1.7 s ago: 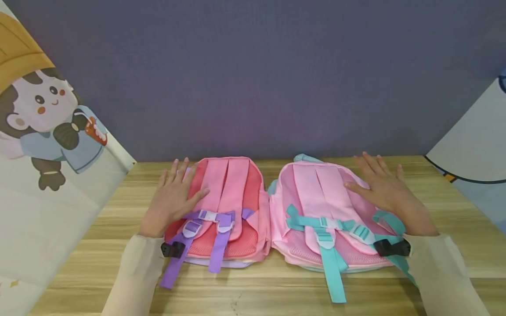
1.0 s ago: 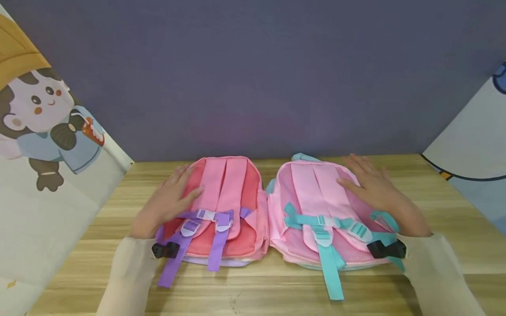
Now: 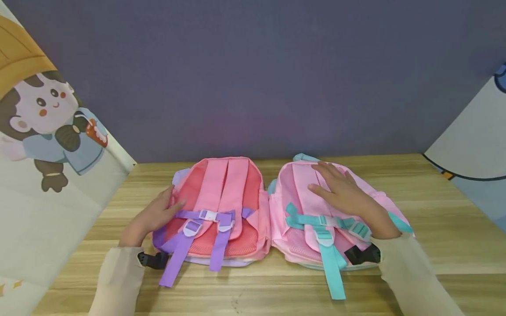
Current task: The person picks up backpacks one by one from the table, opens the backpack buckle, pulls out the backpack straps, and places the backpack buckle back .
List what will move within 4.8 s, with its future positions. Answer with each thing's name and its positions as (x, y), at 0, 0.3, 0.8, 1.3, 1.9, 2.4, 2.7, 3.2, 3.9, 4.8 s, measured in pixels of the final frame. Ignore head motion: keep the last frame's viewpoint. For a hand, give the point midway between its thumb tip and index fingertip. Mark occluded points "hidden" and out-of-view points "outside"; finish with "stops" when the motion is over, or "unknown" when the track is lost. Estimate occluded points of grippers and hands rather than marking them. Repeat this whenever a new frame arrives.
coral backpack with purple straps: (219, 211) (219, 211) (223, 211) (235, 213) (250, 213) (265, 214) (273, 215) stops
light pink backpack with teal straps: (330, 214) (330, 214) (331, 215) (348, 215) (369, 214) (390, 212) stops
left hand: (180, 195) (181, 200) (185, 202) (197, 204) (212, 206) (228, 208) (236, 210) (252, 216) (269, 221) (271, 222)
right hand: (314, 176) (309, 177) (305, 179) (308, 179) (294, 187) (287, 198) (282, 202) (275, 219) (279, 218) (278, 223)

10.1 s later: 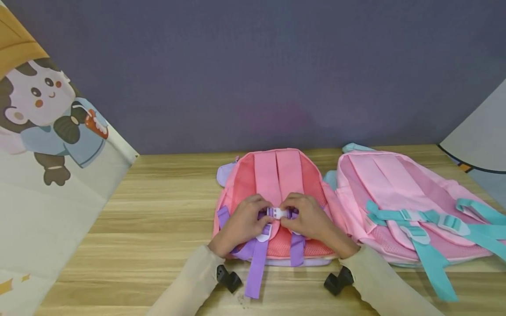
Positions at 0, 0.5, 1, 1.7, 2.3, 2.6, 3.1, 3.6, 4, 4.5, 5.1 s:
left hand: (276, 215) (275, 215) (274, 214) (273, 213) (272, 212) (272, 212) (273, 213) (276, 214) (274, 212) (265, 216) (268, 215)

